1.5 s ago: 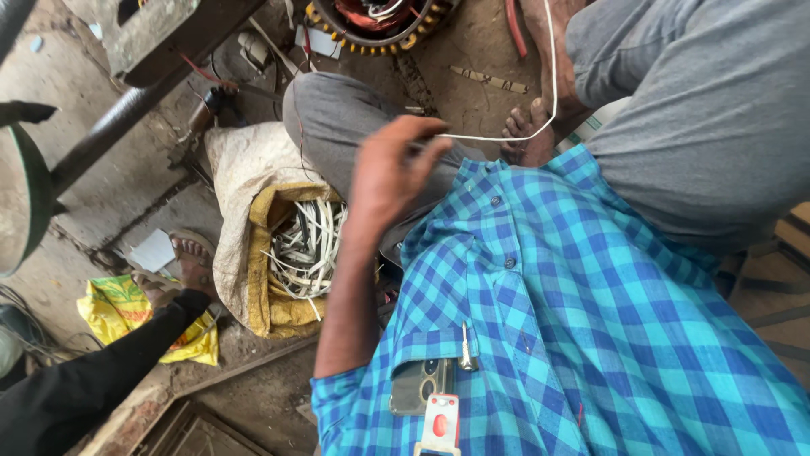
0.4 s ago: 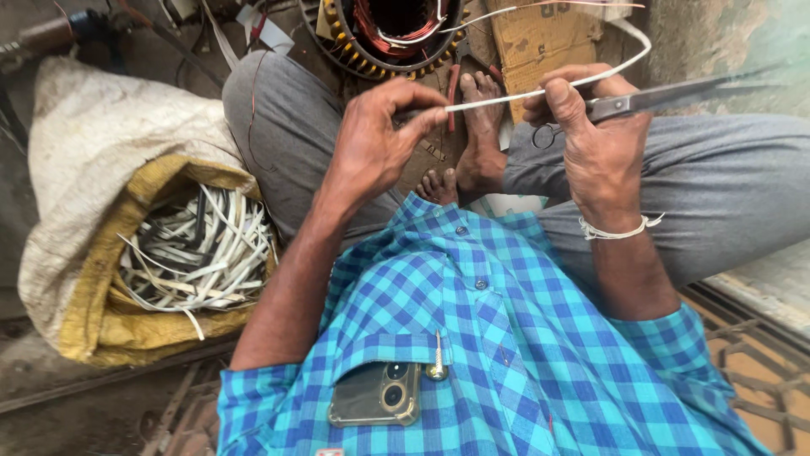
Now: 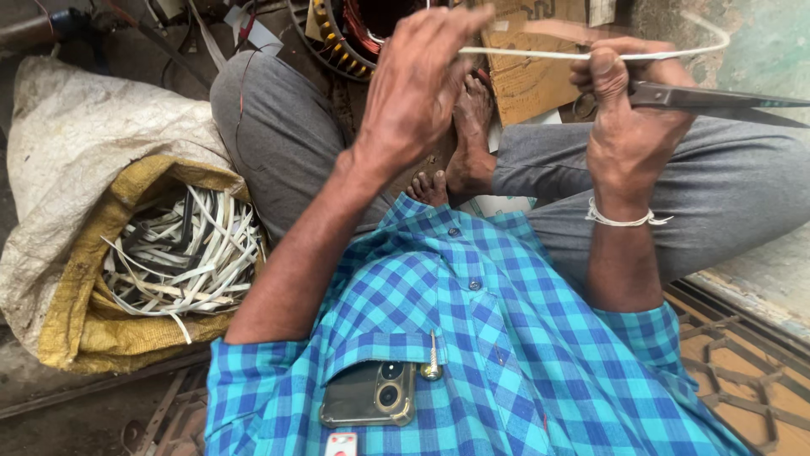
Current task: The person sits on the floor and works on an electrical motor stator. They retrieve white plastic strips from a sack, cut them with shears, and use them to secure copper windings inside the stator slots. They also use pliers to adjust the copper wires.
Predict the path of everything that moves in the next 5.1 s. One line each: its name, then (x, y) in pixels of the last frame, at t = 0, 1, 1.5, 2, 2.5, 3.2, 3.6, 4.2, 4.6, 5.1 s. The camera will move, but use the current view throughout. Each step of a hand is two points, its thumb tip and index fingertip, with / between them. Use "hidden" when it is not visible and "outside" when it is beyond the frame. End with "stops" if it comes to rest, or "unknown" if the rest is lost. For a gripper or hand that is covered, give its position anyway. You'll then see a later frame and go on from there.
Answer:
metal scissors: (671, 98) (636, 114) (611, 100) (589, 115) (607, 111) (608, 95) (605, 90) (662, 145) (413, 154) (402, 154)
long white insulating sleeve: (658, 54) (517, 67) (460, 49) (479, 68) (520, 81) (567, 65) (569, 57) outside outside (494, 30)
left hand: (465, 65)/(482, 14) (466, 129)/(486, 92) (478, 122)/(494, 89) (478, 115)/(493, 83) (481, 96)/(503, 49) (495, 76)/(499, 60) (497, 76)/(492, 64) (431, 35)/(427, 38) (343, 78)/(350, 83) (372, 118)/(373, 115)
right hand: (596, 57)/(600, 49) (587, 46)/(579, 44) (579, 51)/(557, 63) (554, 58)/(549, 54) (541, 71)/(541, 66) (521, 70)/(522, 60) (515, 69)/(516, 58) (634, 101)/(629, 75) (426, 207)/(417, 171) (401, 239)/(403, 170)

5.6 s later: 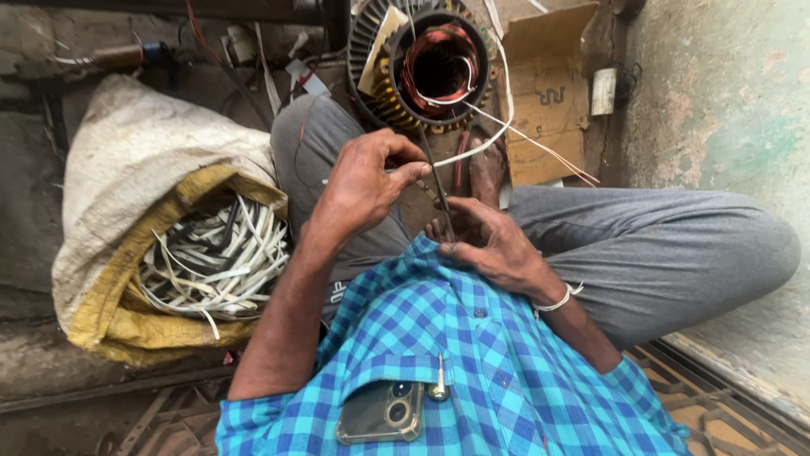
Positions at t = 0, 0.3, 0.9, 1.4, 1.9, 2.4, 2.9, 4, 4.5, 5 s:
metal scissors: (438, 184) (465, 194) (513, 233) (532, 239) (535, 236) (548, 216) (556, 220) (553, 221) (528, 229) (606, 256)
long white insulating sleeve: (510, 108) outside stops
short white insulating sleeve: hidden (429, 165) (496, 198) (496, 189) (502, 192) (529, 175) (531, 177) (540, 182) (517, 182) (605, 210)
left hand: (426, 169)/(420, 159) (429, 165)/(426, 157) (499, 197)/(498, 199) (477, 206)/(477, 197) (473, 208)/(476, 203) (482, 195)/(485, 186) (480, 196)/(481, 187) (485, 198)/(486, 193) (461, 208)/(467, 204) (515, 183)/(535, 145)
right hand: (442, 252)/(444, 199) (451, 242)/(456, 201) (474, 205)/(467, 207) (495, 199)/(488, 195) (503, 206)/(494, 198) (496, 190)/(491, 182) (506, 186)/(502, 179) (506, 195)/(500, 190) (495, 206)/(491, 197) (557, 203)/(554, 197)

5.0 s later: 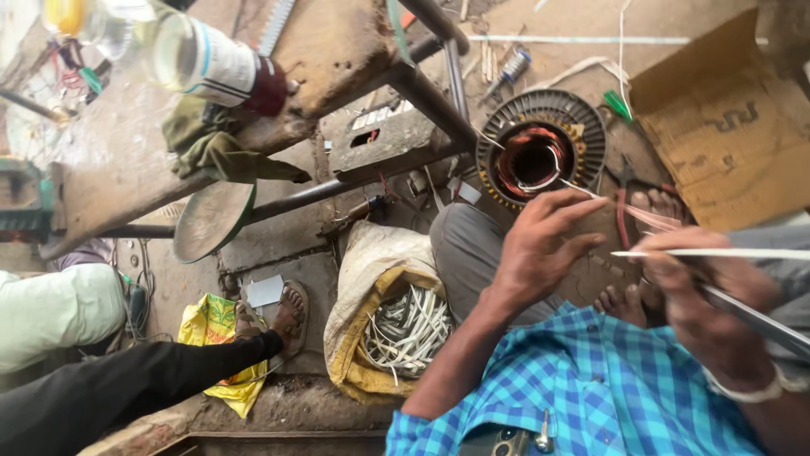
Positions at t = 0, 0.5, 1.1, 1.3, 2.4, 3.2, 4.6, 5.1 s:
metal scissors: (740, 312) (778, 134) (754, 144) (738, 143) (694, 162) (703, 153) (691, 164) (661, 167)
short white insulating sleeve: (721, 253) (766, 103) (740, 76) (724, 77) (677, 89) (677, 80) (653, 99) (638, 110)
left hand: (596, 242)/(600, 204) (618, 173)/(629, 155) (607, 146)/(619, 128) (605, 145)/(615, 128) (611, 149)/(609, 136) (586, 145)/(593, 119) (586, 155)/(591, 136) (572, 163)/(578, 140)
right hand: (646, 256)/(645, 249) (714, 99)/(691, 95) (644, 128)/(640, 109) (635, 127)/(629, 110) (638, 145)/(622, 131) (623, 132)/(616, 118) (617, 139)/(622, 125) (604, 147)/(619, 138)

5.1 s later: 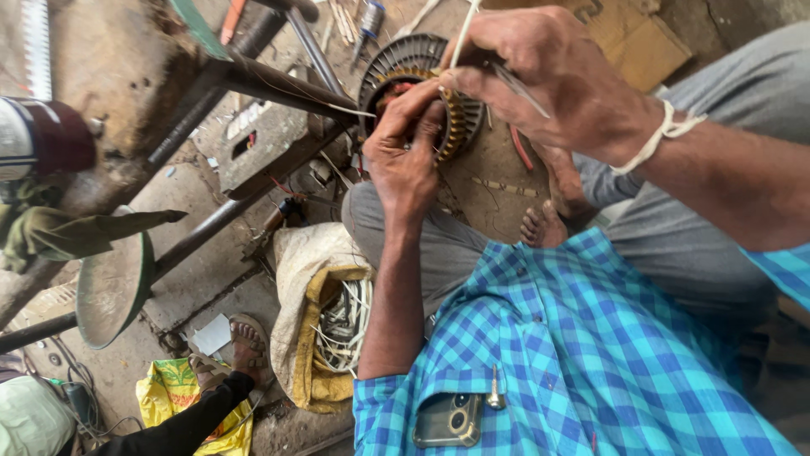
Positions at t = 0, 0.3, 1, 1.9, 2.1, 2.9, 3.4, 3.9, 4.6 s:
metal scissors: (509, 81) (474, 115) (471, 109) (468, 115) (466, 112) (464, 116) (467, 115) (463, 123) (459, 123)
short white insulating sleeve: (463, 32) (457, 57) (464, 63) hidden hidden hidden (429, 116) hidden hidden
left hand: (440, 108)/(435, 82) (441, 116)/(438, 92) (451, 113)/(453, 97) (459, 94)/(460, 71) (435, 72)/(432, 55) (420, 73)/(413, 57) (427, 69)/(424, 60) stops
right hand: (448, 82)/(461, 67) (447, 95)/(445, 80) (446, 99)/(453, 86) (467, 111)/(460, 97) (449, 106)/(444, 91) (433, 100)/(425, 92) (432, 104)/(454, 99) (441, 111)/(453, 100) (436, 113)/(442, 97)

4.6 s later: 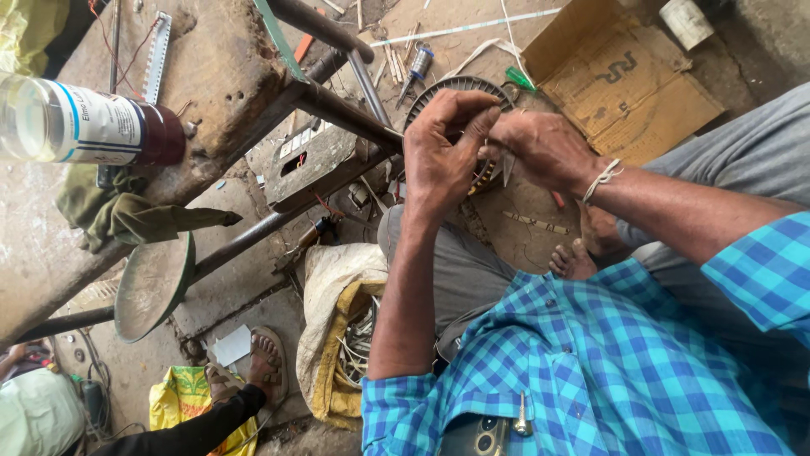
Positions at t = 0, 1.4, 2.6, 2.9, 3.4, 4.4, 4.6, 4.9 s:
metal scissors: (506, 165) (538, 141) hidden hidden hidden hidden hidden hidden
short white insulating sleeve: hidden (516, 136) (510, 125) (506, 136) (482, 172) (431, 156) (430, 176) (427, 186)
motor stator with copper windings: (461, 129) (461, 129) (461, 129) (461, 129) (456, 135) (440, 143) (438, 139) (429, 144)
left hand: (495, 116)/(492, 103) (433, 170)/(429, 157) (472, 190)/(459, 171) (450, 171)/(447, 164) (392, 157)/(405, 153) (374, 171)/(372, 169) (387, 133)/(393, 136) (402, 169)/(403, 164)
right hand: (487, 152)/(494, 140) (539, 142)/(546, 125) (481, 189)/(474, 184) (478, 168)/(474, 152) (465, 195)/(458, 185) (423, 172)/(423, 168) (426, 185)/(422, 181) (426, 192)/(419, 185)

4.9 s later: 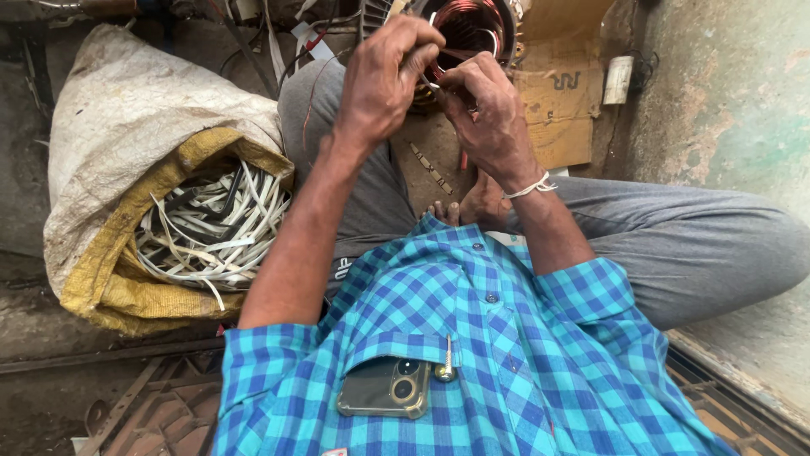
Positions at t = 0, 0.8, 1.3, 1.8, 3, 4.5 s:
short white insulating sleeve: (432, 86) (438, 83) (450, 89) stops
motor stator with copper windings: (456, 41) (423, 46) (411, 51) stops
left hand: (437, 45)/(439, 39) (450, 43)/(448, 14) (452, 41)/(454, 5) (456, 40)/outside (447, 52)/(449, 39) (450, 54)/(452, 46)
right hand: (442, 94)/(444, 79) (447, 62)/(451, 41) (454, 44)/(457, 22) (467, 38)/(438, 28) (460, 34)/(467, 51) (486, 50)/(469, 35)

